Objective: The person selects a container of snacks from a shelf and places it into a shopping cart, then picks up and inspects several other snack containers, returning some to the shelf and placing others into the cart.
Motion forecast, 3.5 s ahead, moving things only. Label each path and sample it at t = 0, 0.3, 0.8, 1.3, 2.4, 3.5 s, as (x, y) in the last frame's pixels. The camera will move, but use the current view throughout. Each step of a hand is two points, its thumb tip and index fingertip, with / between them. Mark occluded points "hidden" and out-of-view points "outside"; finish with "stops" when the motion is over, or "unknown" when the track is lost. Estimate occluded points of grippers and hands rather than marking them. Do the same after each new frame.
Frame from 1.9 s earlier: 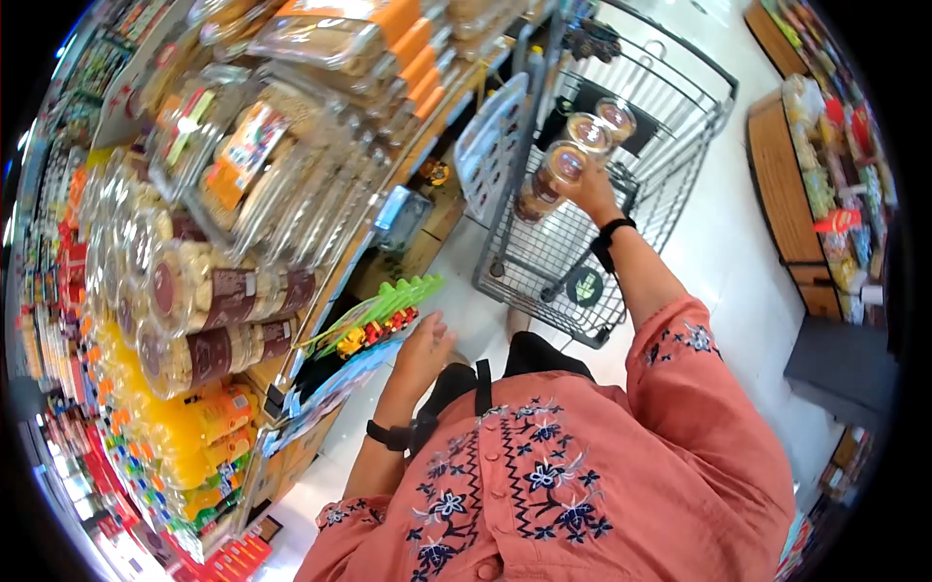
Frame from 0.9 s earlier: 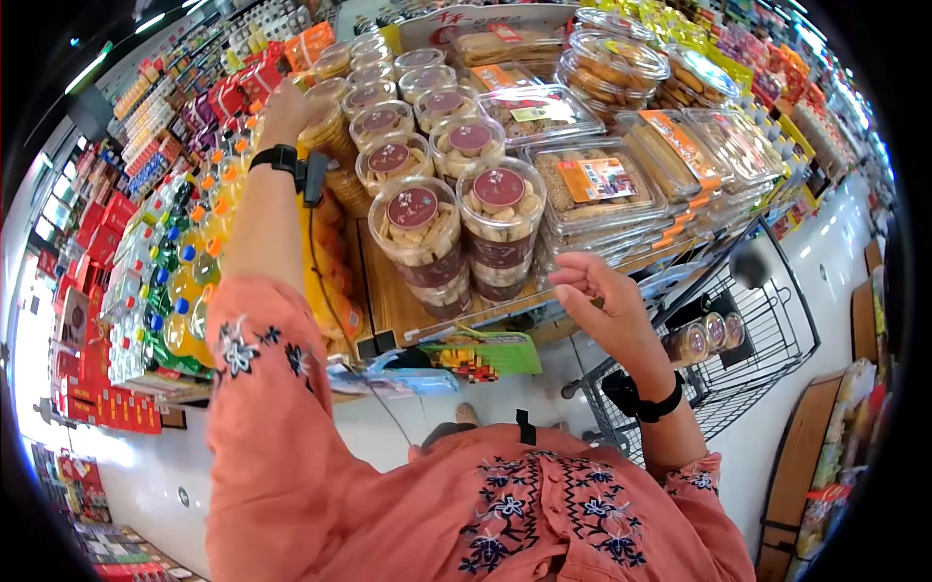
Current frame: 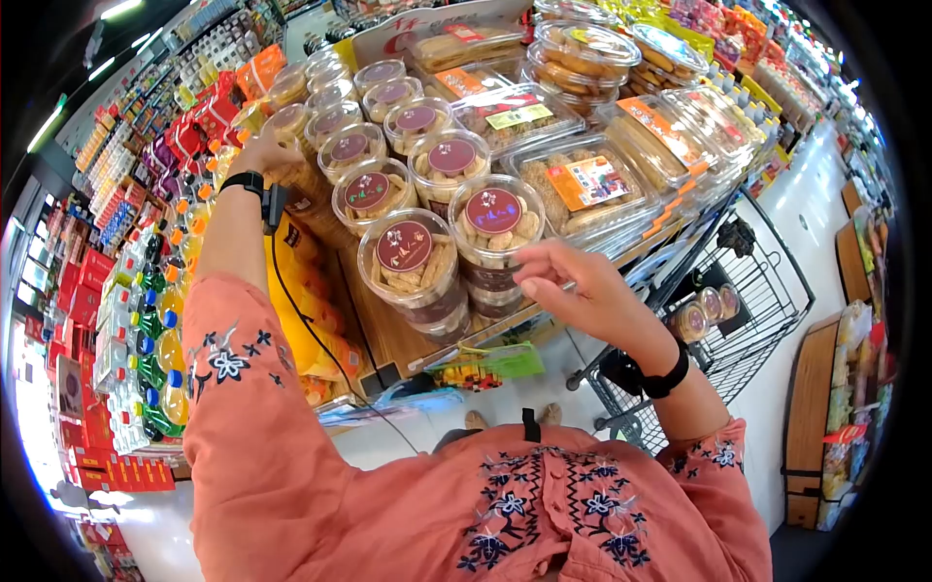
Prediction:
clear cookie tub with maroon label: (291, 167) (269, 156) (339, 99) (368, 99) (354, 103) (361, 101)
clear cookie tub with maroon label: (323, 218) (323, 218) (323, 218) (323, 218) (310, 207) (315, 200)
left hand: (300, 152)/(274, 118) (271, 140)/(252, 104) (341, 67)/(316, 22) (265, 38)/(261, 44) (319, 180)/(345, 182) (329, 191)/(313, 180)
right hand: (531, 287)/(524, 260) (534, 248)/(517, 221) (457, 97)/(457, 56) (374, 70)/(390, 6) (350, 76)/(364, 35) (336, 81)/(371, 44)

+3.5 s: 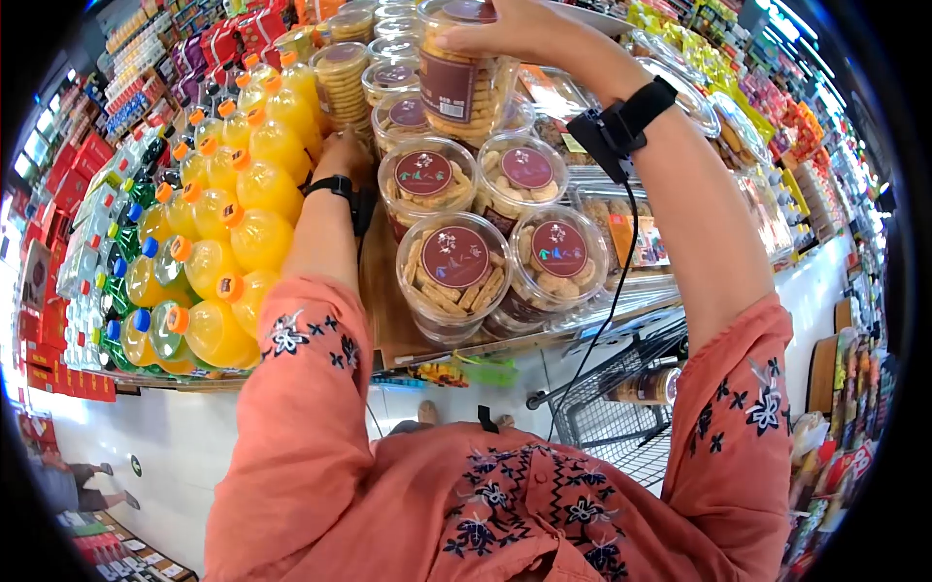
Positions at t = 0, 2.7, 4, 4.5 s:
clear cookie tub with maroon label: (466, 73) (760, 389) (638, 441) (629, 441)
clear cookie tub with maroon label: (347, 154) (743, 313) (596, 414) (589, 412)
left hand: (362, 148)/(348, 129) (788, 341)/(816, 288) (611, 434)/(643, 416) (602, 431)/(635, 415)
right hand: (445, 38)/(490, 12) (777, 379)/(805, 347) (626, 439)/(658, 435) (611, 447)/(645, 438)

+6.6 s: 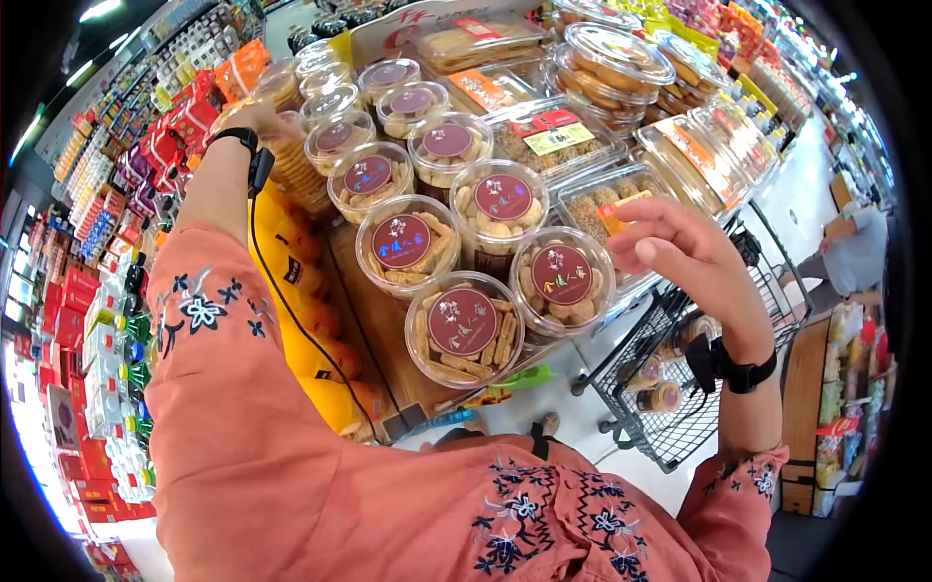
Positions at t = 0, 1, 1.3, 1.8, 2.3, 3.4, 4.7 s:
clear cookie tub with maroon label: (280, 143) (361, 108) (406, 95) (411, 96) (411, 102) (410, 97) (415, 92)
clear cookie tub with maroon label: hidden (314, 200) (314, 200) (314, 200) (314, 200) (314, 200) (309, 165)

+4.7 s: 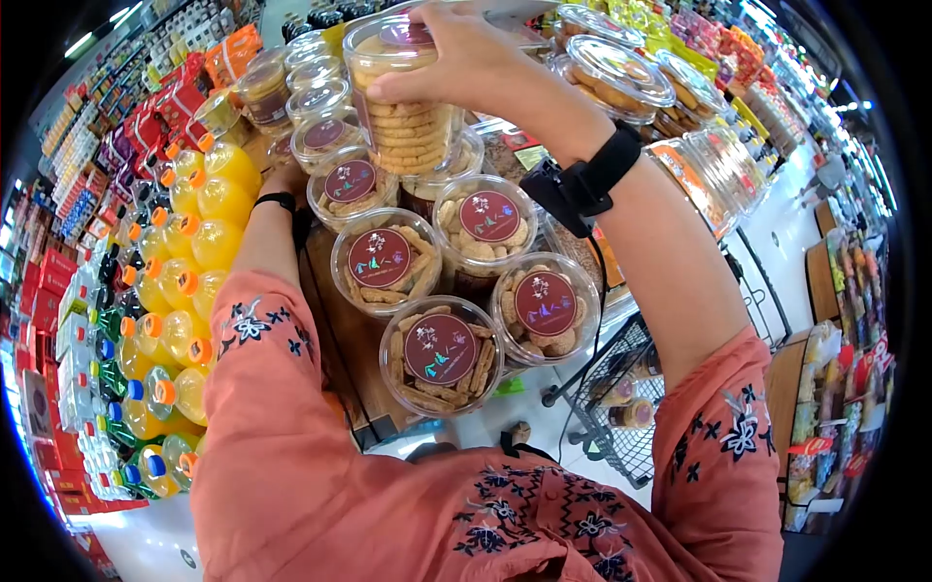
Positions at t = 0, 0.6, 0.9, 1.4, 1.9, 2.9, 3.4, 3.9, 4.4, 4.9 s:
clear cookie tub with maroon label: (406, 99) (407, 96) (405, 99) (448, 110) (611, 291) (678, 402) (656, 404) (658, 393) (638, 374) (649, 381)
clear cookie tub with maroon label: (290, 162) (295, 215) (300, 254) (328, 325) (338, 362) (368, 445) (538, 469) (658, 425) (647, 417) (669, 414)
left hand: (317, 176)/(301, 154) (315, 220)/(300, 199) (329, 270)/(302, 228) (348, 329)/(315, 276) unknown
right hand: (378, 96)/(422, 31) (382, 93)/(420, 34) (381, 91)/(411, 29) (460, 64)/outside unknown

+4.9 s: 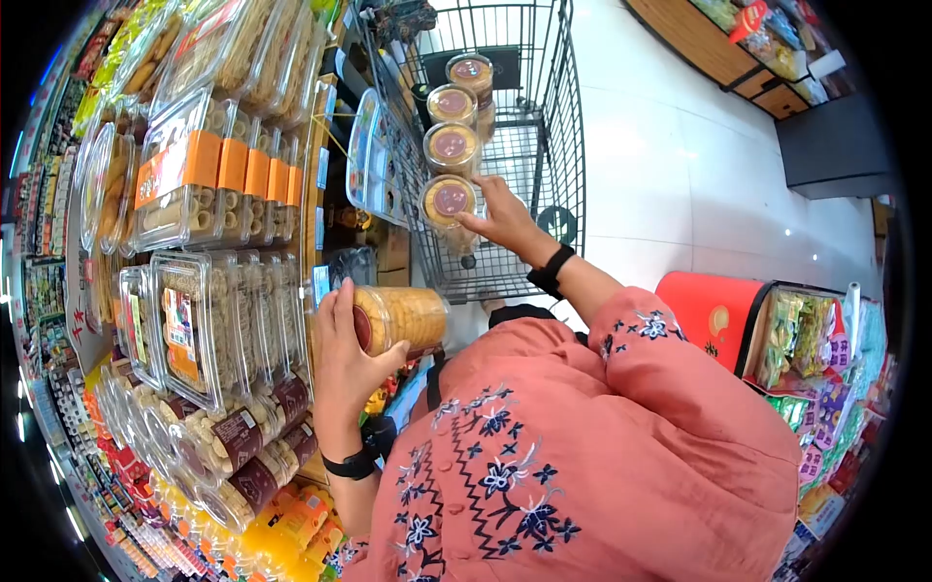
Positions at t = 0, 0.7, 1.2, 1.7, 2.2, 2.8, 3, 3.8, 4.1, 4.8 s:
clear cookie tub with maroon label: (398, 322) (386, 308) (351, 383) (327, 473) (303, 514) (308, 521) (313, 517) (331, 519) (328, 522) (325, 515)
left hand: (394, 348)/(346, 282) (378, 335)/(320, 263) (278, 382)/(285, 338) (247, 513)/(238, 449) (266, 554)/(256, 506) (271, 544)/(267, 505) (275, 535)/(275, 502) (297, 536)/(280, 484) (282, 541)/(286, 498) (290, 534)/(289, 495)
right hand: (456, 222)/(471, 182) (402, 254)/(376, 290) (407, 343)/(363, 356) (381, 446)/(335, 441) (345, 488)/(314, 489) (329, 520)/(316, 495) (334, 523)/(325, 488) (344, 546)/(321, 493) (340, 543)/(321, 497) (336, 534)/(320, 498)

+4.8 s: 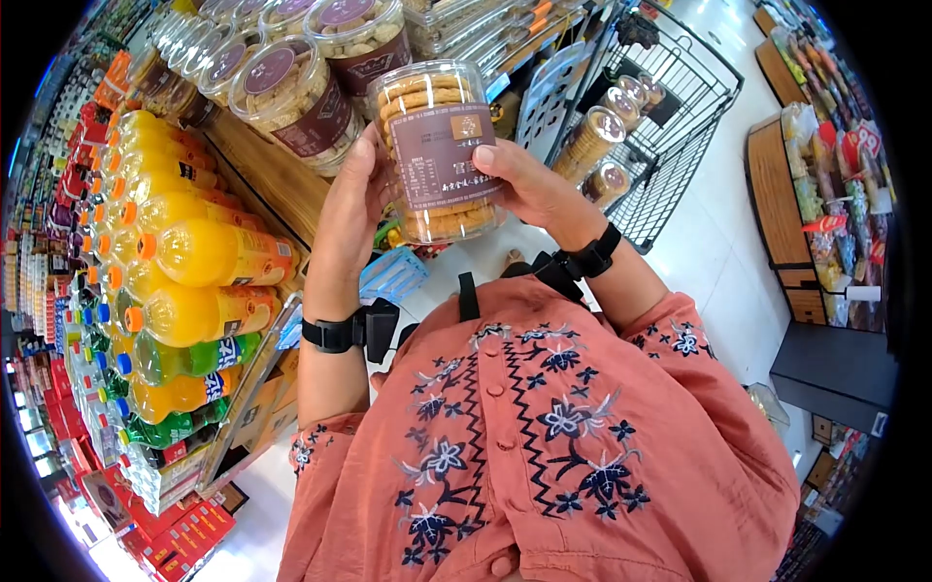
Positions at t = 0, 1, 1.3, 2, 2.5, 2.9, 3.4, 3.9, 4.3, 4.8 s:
clear cookie tub with maroon label: (440, 153) (413, 133) (415, 118) (456, 109) (470, 103) (485, 82) (497, 54) (499, 53) (490, 54) (488, 61)
left hand: (361, 138)/(393, 122) (436, 208)/(387, 137) (450, 194)/(385, 119) (475, 182)/(396, 101) (483, 162)/(420, 93) (506, 125)/(432, 82) (462, 41)/(428, 41) (468, 28)/(450, 47) (462, 32)/(445, 50) (465, 38)/(444, 63)
right hand: (478, 148)/(436, 146) (450, 211)/(442, 102) (448, 196)/(447, 83) (496, 169)/(457, 72) (500, 143)/(484, 48) (529, 130)/(484, 60) (544, 44)/(475, 28) (543, 22)/(473, 34) (536, 22)/(471, 38) (531, 26)/(472, 43)

